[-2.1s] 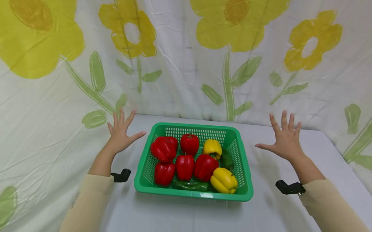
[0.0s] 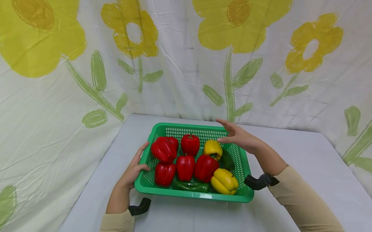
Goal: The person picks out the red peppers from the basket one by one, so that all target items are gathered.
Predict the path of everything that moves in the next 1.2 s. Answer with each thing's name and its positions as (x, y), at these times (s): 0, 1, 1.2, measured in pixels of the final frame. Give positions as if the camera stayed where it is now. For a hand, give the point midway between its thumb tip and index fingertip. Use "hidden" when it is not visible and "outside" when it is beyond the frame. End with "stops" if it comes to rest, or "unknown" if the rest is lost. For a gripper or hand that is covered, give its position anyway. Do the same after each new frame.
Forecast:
right hand: (215, 129) (183, 139) (179, 138)

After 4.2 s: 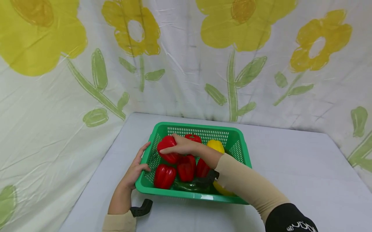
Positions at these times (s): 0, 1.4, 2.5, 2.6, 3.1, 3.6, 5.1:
red bell pepper: (169, 150) (206, 142) (247, 139) (250, 138) (262, 139) (266, 142) (267, 148)
right hand: (162, 147) (201, 136) (242, 133) (245, 132) (260, 131) (263, 134) (267, 140)

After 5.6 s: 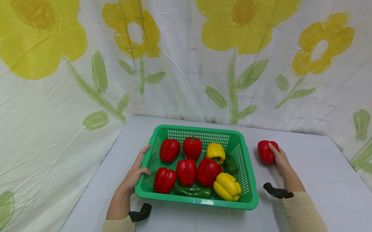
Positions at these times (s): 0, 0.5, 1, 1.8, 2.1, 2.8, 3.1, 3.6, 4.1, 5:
right hand: (268, 143) (271, 143) (272, 143) (278, 139) (278, 137) (266, 134) (259, 134) (245, 134) (230, 135) (203, 141)

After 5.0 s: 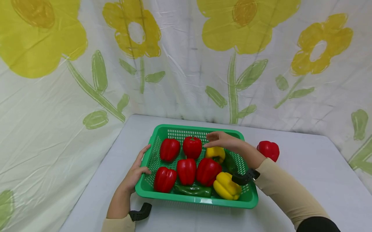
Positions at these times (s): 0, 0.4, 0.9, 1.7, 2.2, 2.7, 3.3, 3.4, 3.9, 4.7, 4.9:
red bell pepper: (192, 147) (192, 147) (189, 147) (188, 147) (187, 147) (187, 147) (189, 146) (190, 145) (197, 141) (215, 143) (221, 142)
right hand: (203, 141) (198, 141) (192, 145) (186, 150) (182, 153) (181, 151) (182, 147) (182, 146) (190, 139) (212, 136) (218, 135)

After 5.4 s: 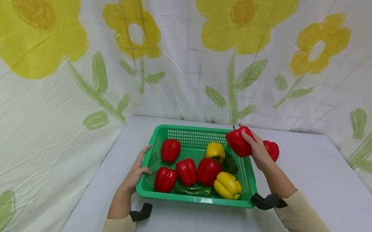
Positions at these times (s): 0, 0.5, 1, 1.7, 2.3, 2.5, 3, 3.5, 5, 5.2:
red bell pepper: (240, 142) (256, 142) (278, 144) (292, 146) (291, 150) (290, 151) stops
right hand: (238, 130) (256, 129) (279, 132) (295, 137) (296, 141) (295, 142) (295, 144) (295, 146) (300, 140) (303, 137)

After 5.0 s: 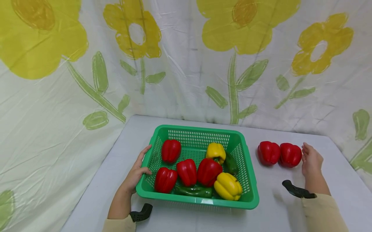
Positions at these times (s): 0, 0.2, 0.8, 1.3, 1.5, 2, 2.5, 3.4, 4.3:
right hand: (301, 141) (304, 138) (289, 129) (275, 126) (269, 125) (249, 128) (231, 138) (202, 142) (178, 147)

